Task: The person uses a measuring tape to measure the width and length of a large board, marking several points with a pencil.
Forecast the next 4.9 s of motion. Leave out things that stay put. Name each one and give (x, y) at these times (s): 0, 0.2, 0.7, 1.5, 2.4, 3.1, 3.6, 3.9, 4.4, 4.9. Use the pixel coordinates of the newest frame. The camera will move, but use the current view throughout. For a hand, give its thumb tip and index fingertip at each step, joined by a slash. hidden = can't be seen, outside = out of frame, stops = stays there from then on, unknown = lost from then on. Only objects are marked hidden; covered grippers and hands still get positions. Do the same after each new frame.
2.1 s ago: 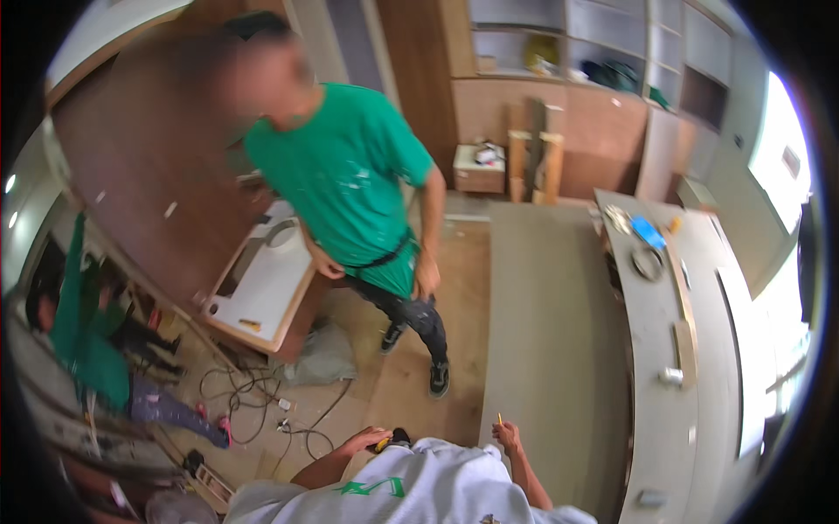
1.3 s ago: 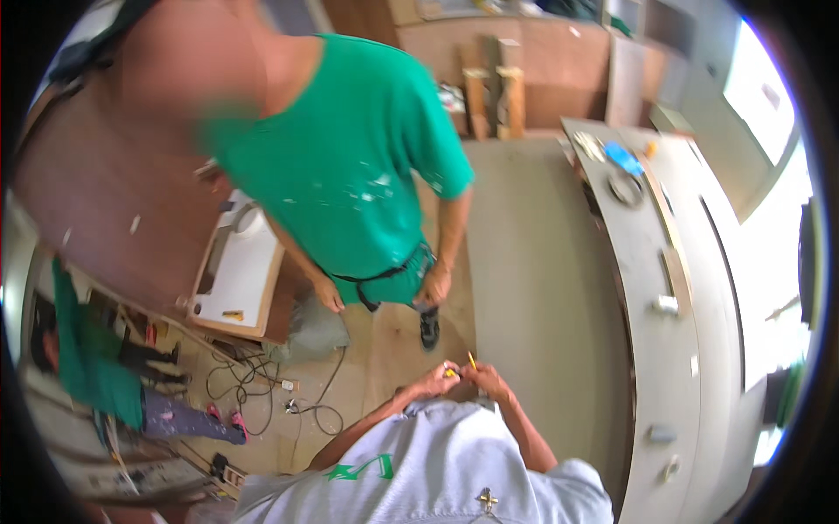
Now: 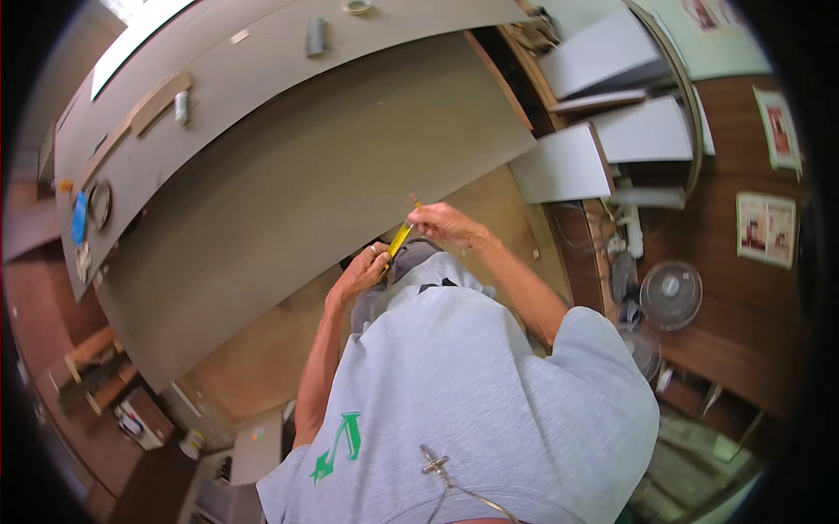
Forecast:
yellow tape measure: (391, 253) (404, 255) (355, 252) (448, 184) (497, 154) (478, 65) (469, 55) stops
yellow pencil: (417, 204) (450, 206) (503, 191) (509, 165) (519, 187) (542, 184) (525, 166) (531, 175) (530, 168) (527, 167)
left hand: (386, 254)/(389, 258) (398, 255)/(398, 258) (352, 251)/(349, 260) (446, 180)/(442, 184) (497, 150)/(490, 150) (466, 65)/(462, 65) (469, 58)/(466, 57) stops
right hand: (411, 215)/(412, 224) (443, 212)/(441, 223) (496, 188)/(492, 192) (504, 159)/(500, 164) (515, 179)/(511, 183) (537, 171)/(535, 173) (525, 159)/(525, 161) stops

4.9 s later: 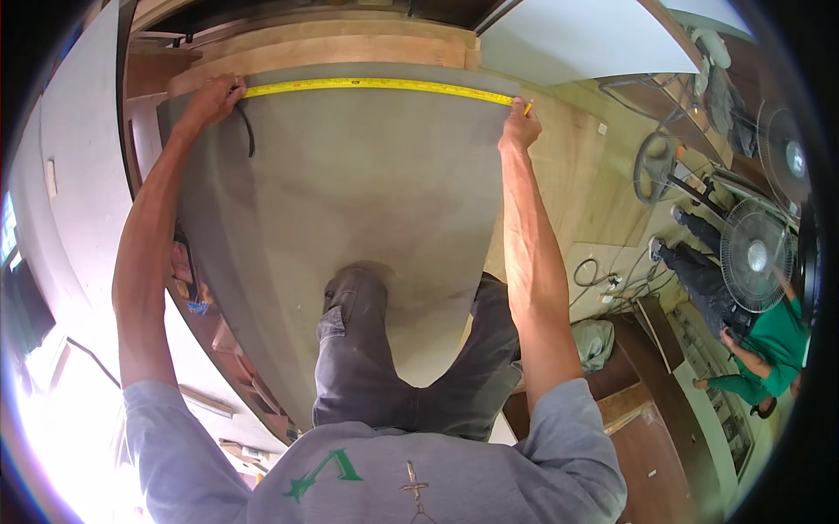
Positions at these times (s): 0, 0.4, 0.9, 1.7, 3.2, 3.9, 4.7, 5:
yellow tape measure: (244, 92) (205, 117) (193, 110) (187, 115) (202, 121) (214, 102) stops
yellow pencil: (528, 107) (524, 107) (537, 109) (514, 81) (575, 142) (575, 123) stops
large grey board: (354, 223) (354, 223) (354, 223) (339, 227) (368, 236) stops
left hand: (245, 90)/(241, 90) (216, 114)/(212, 111) (187, 112)/(185, 105) (189, 102)/(187, 99) (204, 123)/(199, 127) (210, 101)/(204, 104) (213, 96)/(207, 91) (217, 95)/(206, 93)
right hand: (519, 99)/(514, 102) (518, 103)/(515, 104) (525, 104)/(523, 103) (511, 92)/(513, 81) (570, 135)/(561, 128) (560, 115)/(560, 111) stops

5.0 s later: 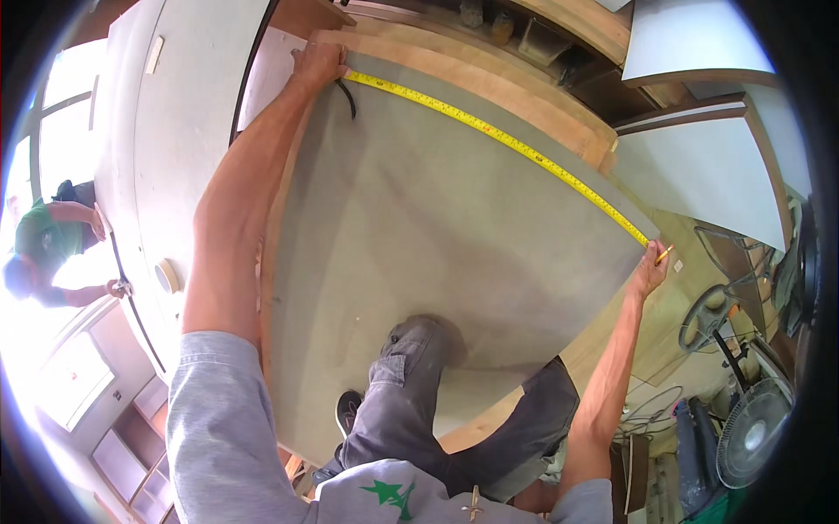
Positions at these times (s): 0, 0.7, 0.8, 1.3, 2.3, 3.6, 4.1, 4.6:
yellow tape measure: (343, 73) (347, 76) (342, 74) (344, 75) (346, 76) (345, 74) (342, 76) (296, 126)
yellow pencil: (663, 254) (512, 108) (458, 81) (396, 70) (391, 75) (390, 75) (477, 137) (642, 367)
left hand: (346, 72)/(337, 65) (342, 53)/(347, 46) (339, 56)/(344, 46) (339, 59)/(344, 42) (341, 52)/(340, 45) (339, 54)/(340, 42) (343, 66)/(339, 53) (298, 125)/(295, 128)
right hand: (654, 241)/(654, 240) (531, 97)/(510, 104) (449, 75)/(446, 81) (382, 68)/(385, 70) (378, 75)/(383, 74) (379, 73)/(382, 71) (456, 132)/(457, 132) (646, 362)/(636, 356)

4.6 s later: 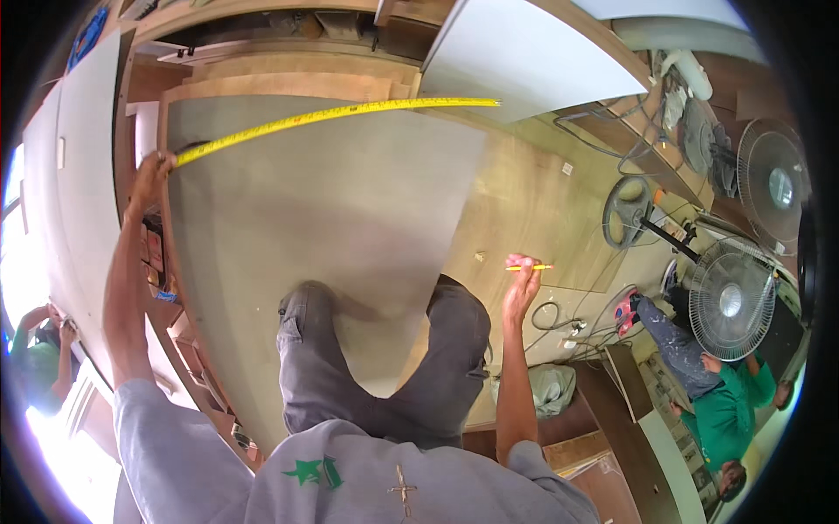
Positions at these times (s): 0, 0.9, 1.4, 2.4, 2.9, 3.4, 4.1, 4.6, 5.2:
yellow tape measure: (172, 161) (257, 430) (411, 469) (483, 448) (476, 452) (473, 442) (531, 427) (556, 424) (548, 428)
yellow pencil: (528, 267) (530, 291) (470, 306) hidden hidden hidden (208, 19) (197, 0) outside
left hand: (172, 159)/(172, 163) (256, 431)/(253, 430) (409, 469)/(411, 467) (466, 449)/(471, 443) (459, 451)/(465, 446) (456, 440)/(461, 436) (515, 429)/(523, 423) (533, 425)/(540, 421) (527, 426)/(535, 421)
right hand: (529, 261)/(518, 258) (519, 294)/(514, 295) (470, 320)/(466, 313) unknown

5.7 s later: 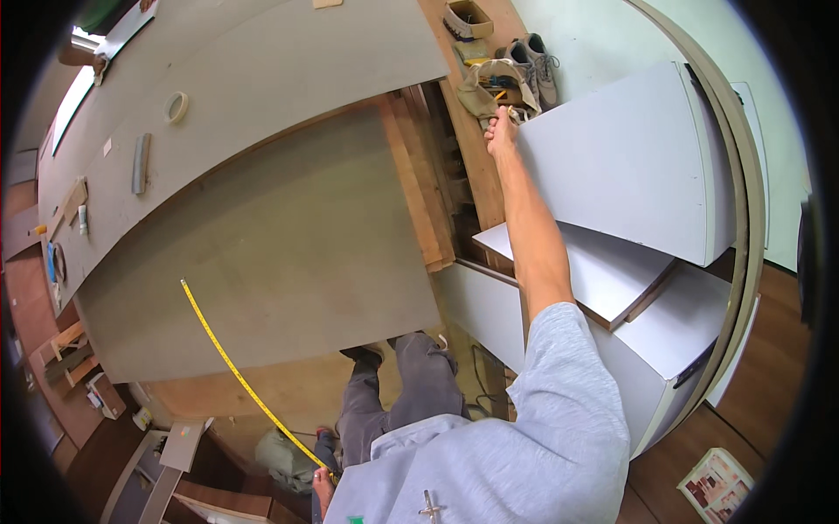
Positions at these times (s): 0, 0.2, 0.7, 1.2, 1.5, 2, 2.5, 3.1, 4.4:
yellow tape measure: (332, 476) (335, 476) (313, 456) (265, 435) (232, 423) (245, 413) (203, 331) (157, 312) (155, 248)
left hand: (323, 465)/(328, 467) (319, 466)/(324, 467) (297, 449)/(302, 448) (249, 430)/(253, 428) (236, 416)/(239, 410) (245, 411)/(247, 399) (239, 407)/(247, 399) (244, 406)/(245, 402) (224, 354)/(227, 349)
right hand: (500, 107)/(491, 113) (435, 150)/(424, 156) unknown

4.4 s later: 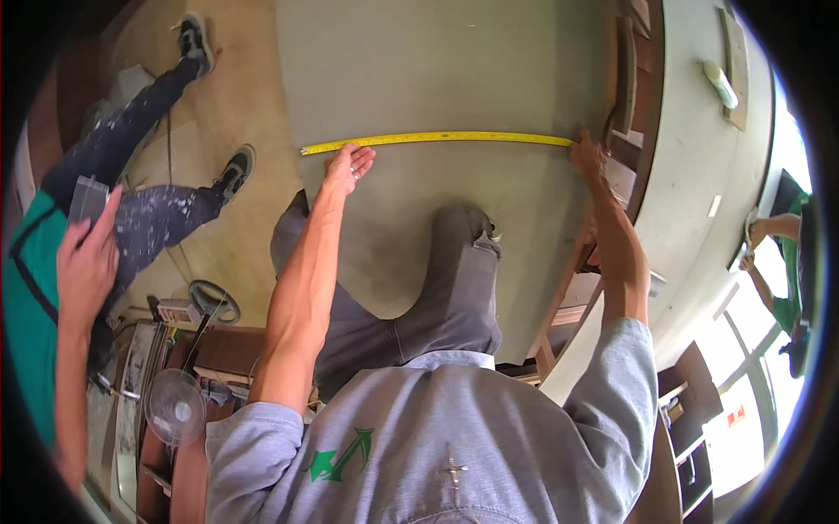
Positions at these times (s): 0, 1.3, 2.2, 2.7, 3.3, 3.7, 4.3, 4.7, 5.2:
yellow tape measure: (578, 144) (577, 148) (591, 156) (588, 154) (583, 148) (593, 156) (589, 153) (582, 147) (579, 139)
yellow pencil: hidden hidden hidden hidden hidden hidden (608, 169) (594, 158) (585, 151)
left hand: (356, 139)/(362, 143) (468, 130)/(465, 129) (466, 125)/(464, 123) (462, 125)/(461, 122) (457, 125)/(455, 121) (468, 125)/(466, 122) (463, 124)/(460, 121) stops
right hand: (578, 141)/(581, 139) (570, 147)/(575, 135) (582, 155)/(595, 136) (580, 160)/(595, 139) (598, 167)/(614, 148) (590, 323)/(598, 308) (597, 155)/(598, 153) (586, 151)/(587, 148) (583, 149)/(586, 148)

